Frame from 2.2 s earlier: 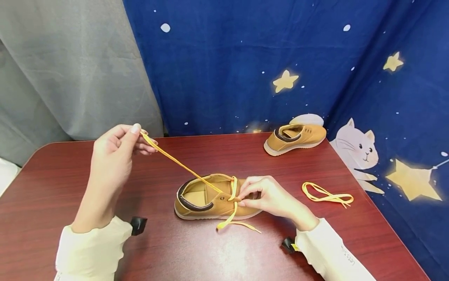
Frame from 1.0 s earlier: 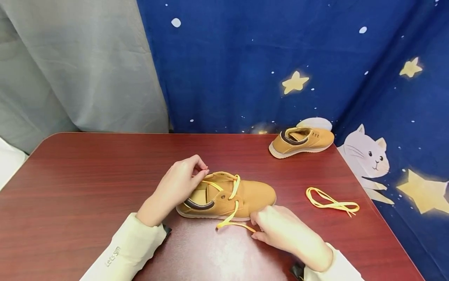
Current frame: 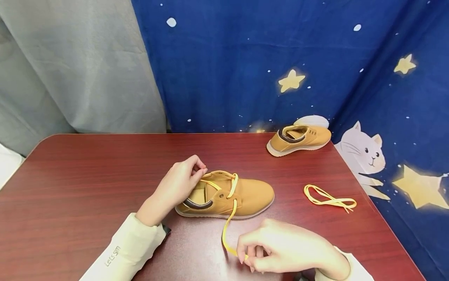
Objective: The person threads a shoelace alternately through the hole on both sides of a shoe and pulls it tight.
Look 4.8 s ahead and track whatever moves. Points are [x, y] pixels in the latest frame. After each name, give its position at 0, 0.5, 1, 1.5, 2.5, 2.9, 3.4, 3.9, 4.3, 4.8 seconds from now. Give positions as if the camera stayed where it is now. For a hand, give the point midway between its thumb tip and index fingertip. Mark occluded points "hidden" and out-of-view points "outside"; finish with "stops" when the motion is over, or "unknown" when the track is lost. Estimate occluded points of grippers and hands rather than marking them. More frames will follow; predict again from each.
yellow shoelace: [233, 205] [235, 205] [236, 201] [236, 190] [238, 189] [237, 187] stops
left hand: [201, 171] [201, 171] [201, 170] [208, 167] [218, 178] [217, 176] [217, 176] [217, 175] [220, 177] [219, 184]
right hand: [242, 265] [251, 258] [235, 195] [233, 168] [229, 163] [226, 164] [225, 171] [225, 175] stops

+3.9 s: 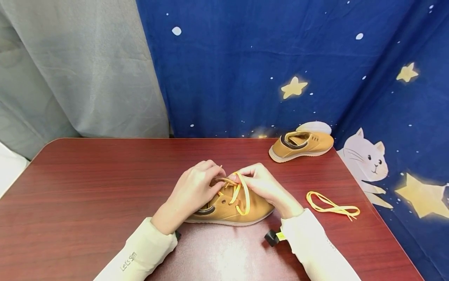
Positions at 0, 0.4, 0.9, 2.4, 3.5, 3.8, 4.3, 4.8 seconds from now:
yellow shoelace: [239, 190] [239, 190] [238, 191] [235, 189] [222, 189] stops
left hand: [219, 180] [222, 182] [221, 189] [206, 195] [170, 218] [166, 218] [191, 216] [200, 217]

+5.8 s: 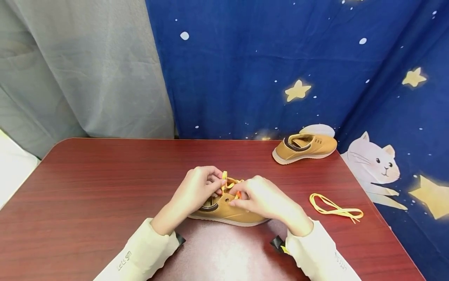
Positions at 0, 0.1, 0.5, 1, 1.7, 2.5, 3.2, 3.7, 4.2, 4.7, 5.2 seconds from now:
yellow shoelace: [227, 185] [227, 185] [227, 186] [227, 186] [230, 188] [230, 187] [230, 188] [229, 191] stops
left hand: [221, 184] [220, 187] [222, 189] [222, 193] [224, 199] [226, 202] [221, 192] [216, 191] [210, 205] [209, 226] [208, 230]
right hand: [226, 203] [226, 204] [227, 205] [225, 205] [228, 204] [227, 204] [227, 203] [228, 203] [228, 203] [234, 180] [235, 170]

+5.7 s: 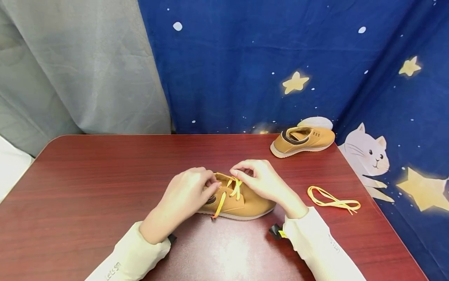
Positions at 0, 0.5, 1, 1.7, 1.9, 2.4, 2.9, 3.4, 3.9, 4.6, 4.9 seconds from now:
yellow shoelace: [229, 189] [229, 189] [224, 188] [223, 188] stops
left hand: [212, 186] [194, 173] [197, 171] [189, 166] [186, 164] [175, 164] [171, 160] [170, 161] [185, 157] [183, 145] [188, 146]

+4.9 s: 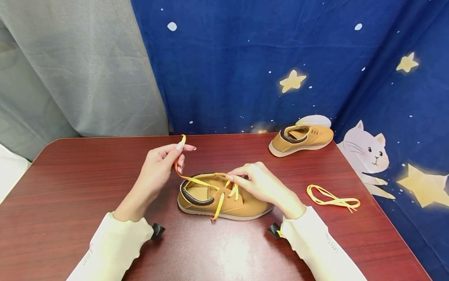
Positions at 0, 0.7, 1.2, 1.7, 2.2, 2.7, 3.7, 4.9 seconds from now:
yellow shoelace: [217, 187] [226, 186] stops
left hand: [185, 147] [213, 175] [219, 181] [215, 182] [211, 191] [209, 190] [208, 188] [212, 177]
right hand: [223, 179] [223, 177] [222, 179] [222, 176] [222, 176] [222, 176] [222, 175] [226, 163]

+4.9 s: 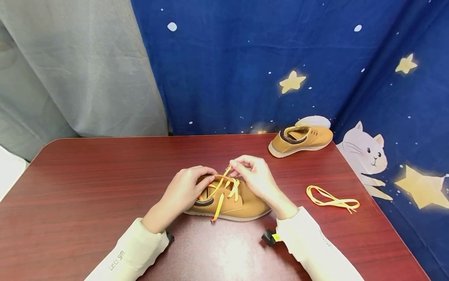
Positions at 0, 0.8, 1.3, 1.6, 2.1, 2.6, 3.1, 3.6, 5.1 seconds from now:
tan leather shoe: [225, 199] [226, 199] [227, 200] [227, 200] [228, 200] [227, 200] [226, 200] [224, 200] [204, 181]
yellow shoelace: [227, 184] [226, 183] [228, 180] [228, 179] [230, 176] [229, 179] [230, 185] [229, 186] [206, 169]
left hand: [212, 177] [211, 177] [211, 177] [212, 177] [212, 177] [211, 176] [211, 177] [212, 190] [177, 179]
right hand: [226, 164] [222, 168] [243, 150] [254, 143] [275, 132] [270, 141] [257, 182] [245, 199] [221, 181]

